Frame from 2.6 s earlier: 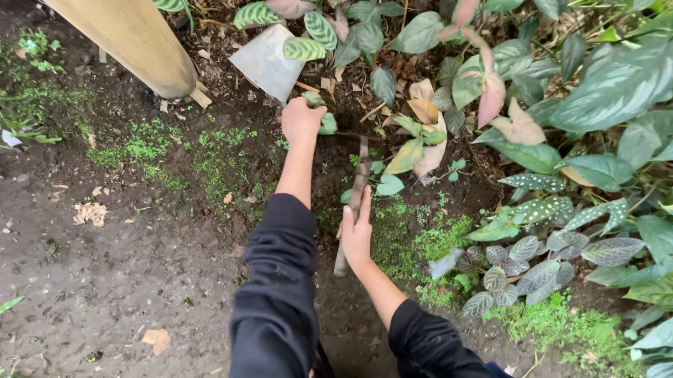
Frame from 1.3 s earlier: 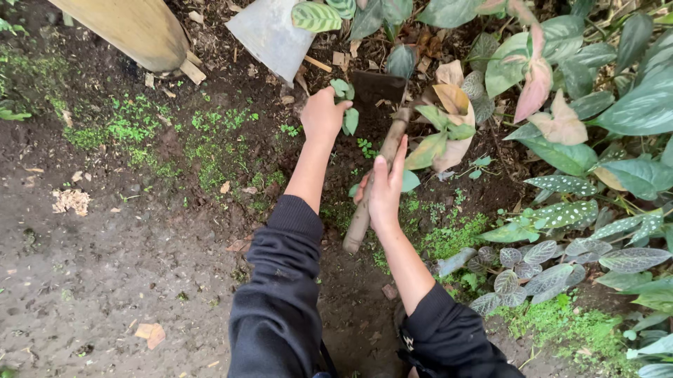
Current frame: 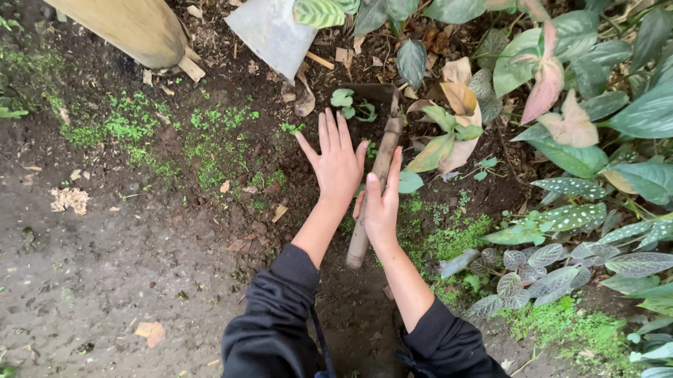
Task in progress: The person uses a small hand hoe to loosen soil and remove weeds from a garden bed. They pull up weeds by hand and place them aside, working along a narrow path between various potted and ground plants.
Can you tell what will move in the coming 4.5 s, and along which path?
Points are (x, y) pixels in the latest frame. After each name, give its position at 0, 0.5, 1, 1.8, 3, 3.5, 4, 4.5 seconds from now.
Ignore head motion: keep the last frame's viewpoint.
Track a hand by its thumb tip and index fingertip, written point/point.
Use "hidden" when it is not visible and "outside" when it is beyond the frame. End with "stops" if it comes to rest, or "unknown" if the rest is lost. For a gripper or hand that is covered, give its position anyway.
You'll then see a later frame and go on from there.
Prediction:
small hand hoe with wooden handle: (386, 152) (387, 146) (397, 156) (392, 158) (413, 148) (414, 159) (345, 252) (260, 271)
tiny green weed sprig: (371, 149) (371, 149) (371, 149) (371, 149) (371, 149) (342, 133) (171, 185) (87, 225)
left hand: (365, 144)/(337, 118) (349, 129)/(336, 102) (362, 145)/(346, 114) (343, 134)/(329, 112) (349, 142)/(337, 107) (354, 127)/(356, 128) (167, 169)/(167, 157) (72, 207)/(77, 190)
right hand: (373, 174)/(402, 148) (371, 172)/(404, 149) (382, 173)/(410, 154) (377, 176)/(406, 155) (396, 164)/(425, 138) (409, 182)/(426, 149) (353, 265)/(341, 232) (263, 277)/(248, 253)

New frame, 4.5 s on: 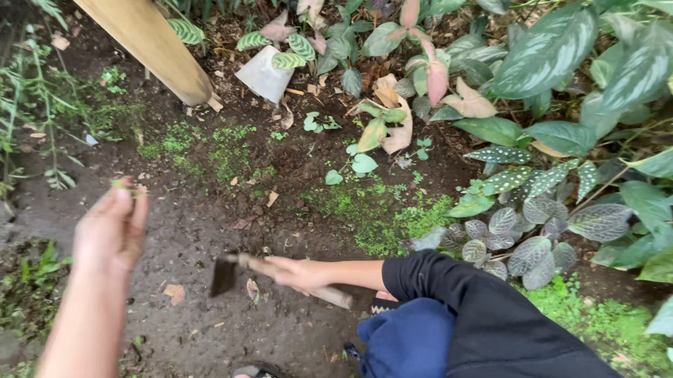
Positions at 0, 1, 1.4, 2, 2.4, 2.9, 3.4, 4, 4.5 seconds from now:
small hand hoe with wooden handle: (268, 269) (291, 258) stops
tiny green weed sprig: (126, 187) (257, 220) (266, 234) (272, 242) (273, 244) (290, 241) (327, 247) hidden hidden
weed seedling with bluish-green leaves: (423, 148) (431, 143) (395, 191) (411, 173) (434, 202) (437, 202) (331, 247) hidden hidden
leafy light-green weed: (473, 193) (473, 193) (473, 193) (473, 193) (473, 193) (473, 193) (473, 193) (471, 193) (403, 207)
left hand: (122, 191)/(128, 182) (252, 226)/(256, 215) (261, 239)/(263, 228) (264, 245)/(266, 233) (266, 249)/(268, 237) (281, 244)/(283, 233) (299, 234)/(314, 241) (208, 237)/(219, 249) (259, 228)/(270, 237)
right hand: (272, 278)/(262, 259) (432, 141)/(431, 140) (390, 200)/(399, 189) (414, 180)/(416, 173) (430, 208)/(433, 204) (427, 209)/(430, 211) (375, 231)/(376, 224) (443, 197)/(485, 199) (394, 223)/(390, 221)

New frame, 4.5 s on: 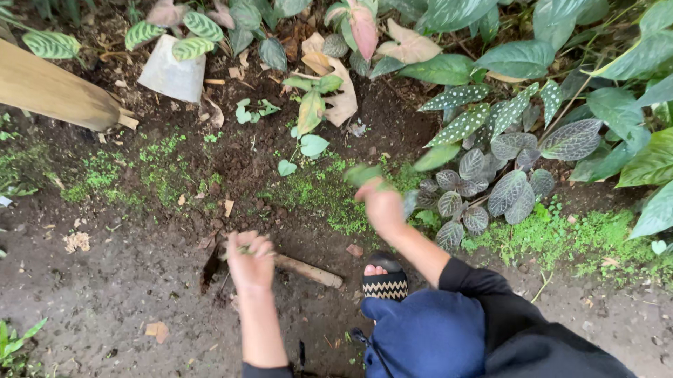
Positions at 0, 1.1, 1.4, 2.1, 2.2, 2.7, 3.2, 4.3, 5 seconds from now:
small hand hoe with wooden handle: (278, 260) (278, 260) (262, 244) (221, 178) (240, 193) (258, 203) (270, 194) (256, 142) (246, 213)
left hand: (231, 233)/(243, 240) outside (162, 307)/(161, 292) (238, 346)/(234, 334) (234, 356)/(229, 343) outside/(239, 368) (245, 366)/(242, 354) (232, 374)/(228, 361) outside
right hand: (367, 188)/(363, 187) (323, 243)/(319, 229) (306, 256)/(303, 234) (236, 178)/(219, 148) (251, 190)/(233, 163) (273, 203)/(259, 177) (291, 210)/(279, 186) (260, 158)/(257, 126) (213, 119)/(221, 114)

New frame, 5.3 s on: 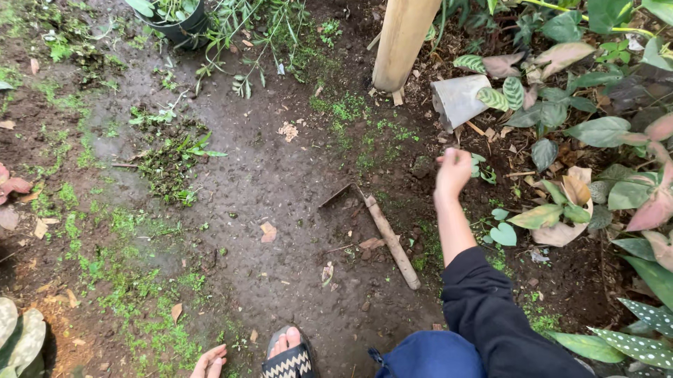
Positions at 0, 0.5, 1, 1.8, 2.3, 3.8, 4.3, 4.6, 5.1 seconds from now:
small hand hoe with wooden handle: (383, 225) (380, 223) (368, 120) (424, 159) (389, 191) (323, 255) (341, 249) stops
left hand: (224, 339)/(225, 327) (234, 346)/(236, 332) (243, 351)/(244, 336) (242, 335)/(245, 321) (240, 344)/(244, 331) (269, 230)/(258, 205) (281, 223)/(279, 214) (280, 235)/(280, 230) (282, 244)/(277, 239)
right hand: (441, 148)/(441, 148) (378, 238)/(397, 215) (364, 135)/(373, 110) (413, 183)/(430, 162) (385, 207)/(399, 182) (342, 290)/(344, 256) (348, 284)/(351, 257) (349, 285)/(352, 259) (352, 285)/(356, 258)

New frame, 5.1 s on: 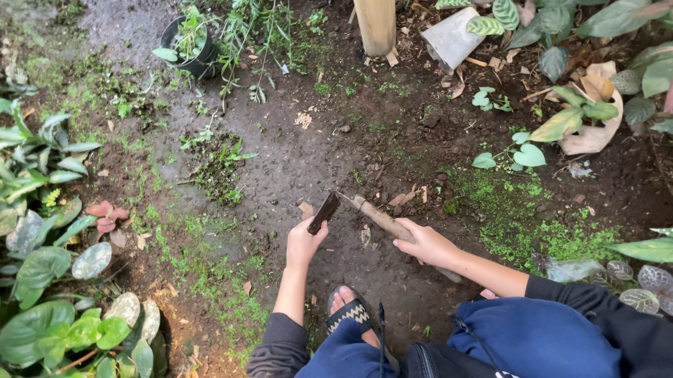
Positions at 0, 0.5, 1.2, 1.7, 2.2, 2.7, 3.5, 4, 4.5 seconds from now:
small hand hoe with wooden handle: (381, 218) (390, 207) (504, 202) (569, 238) (524, 247) (511, 277) (587, 282) (533, 281) (449, 240)
left hand: (324, 222)/(320, 219) (311, 222)/(307, 221) (281, 97)/(276, 99) (440, 170)/(445, 157) (447, 207)/(457, 185) (389, 183)/(390, 173) (500, 261)/(505, 235) (481, 231)/(504, 241) (446, 244)/(446, 256)
right hand: (395, 244)/(395, 221) (402, 231)/(404, 203) (497, 231)/(518, 213) (546, 257)/(590, 241) (509, 261)/(545, 240) (499, 300)/(529, 280) (562, 295)/(599, 287) (519, 302)/(550, 290) (560, 272)/(567, 264)

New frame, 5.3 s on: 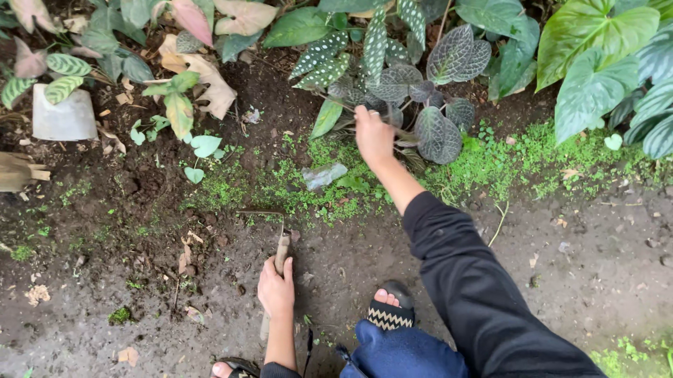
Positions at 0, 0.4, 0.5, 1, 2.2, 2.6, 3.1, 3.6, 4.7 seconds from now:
small hand hoe with wooden handle: (281, 257) (301, 233) (316, 226) (499, 230) (474, 229) (458, 239) (431, 245) (415, 225) (386, 234)
left hand: (287, 259)/(275, 259) (306, 247)/(303, 242) (320, 242)/(320, 234) (379, 207)/(398, 182) (340, 161)/(368, 134) (343, 163)/(371, 135) (341, 159)/(372, 134) (340, 155)/(368, 134) (329, 163)/(358, 142)
right hand: (358, 113)/(356, 111) (333, 169)/(329, 163) (339, 201)/(331, 194) (490, 238)/(477, 239) (490, 223)/(488, 215) (464, 240)/(467, 230) (434, 248)/(435, 232) (417, 236)/(424, 216) (390, 248)/(391, 229)

